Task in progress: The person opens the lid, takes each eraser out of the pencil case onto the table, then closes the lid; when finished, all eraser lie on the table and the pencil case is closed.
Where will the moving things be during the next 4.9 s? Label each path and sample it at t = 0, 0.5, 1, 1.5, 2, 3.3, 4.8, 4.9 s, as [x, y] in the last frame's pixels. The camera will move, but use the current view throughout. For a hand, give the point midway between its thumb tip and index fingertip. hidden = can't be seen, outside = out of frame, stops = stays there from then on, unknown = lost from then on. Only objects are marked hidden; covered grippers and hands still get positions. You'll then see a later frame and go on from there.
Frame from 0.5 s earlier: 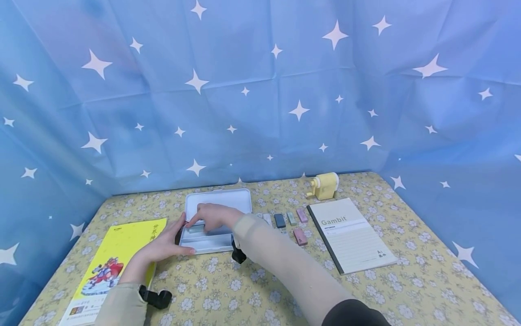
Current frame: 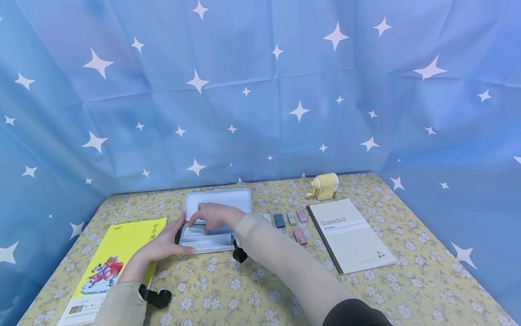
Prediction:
pale mint eraser: [197, 228] [207, 222] [218, 220] [242, 216] [278, 220] [310, 228] stops
right hand: [204, 230] [213, 224] [223, 221] [246, 217] [282, 220] [316, 228] stops

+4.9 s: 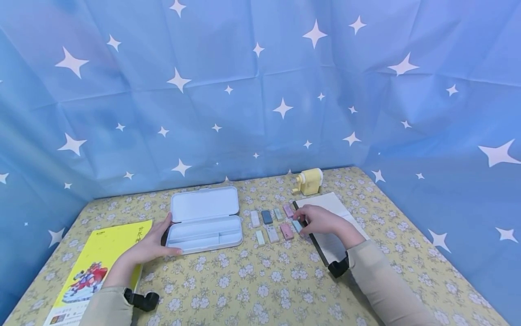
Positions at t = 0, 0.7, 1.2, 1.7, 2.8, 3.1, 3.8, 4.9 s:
light blue pencil case: [205, 221] [205, 221] [205, 221] [205, 221] [204, 221] [204, 220] [202, 224] [204, 234]
right hand: [303, 226] [263, 193] [243, 181] [236, 181] [233, 184] [233, 183] [231, 192] [232, 227]

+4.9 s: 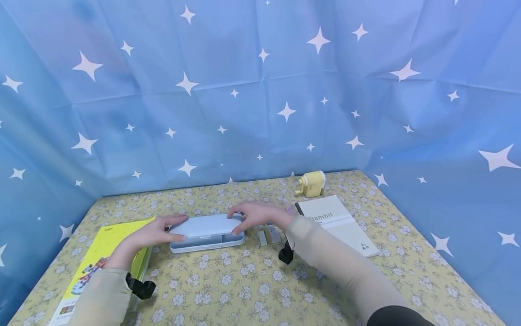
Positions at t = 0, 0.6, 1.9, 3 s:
left hand: [192, 227] [194, 232] [194, 234] [196, 239]
right hand: [235, 226] [235, 231] [234, 234] [238, 238]

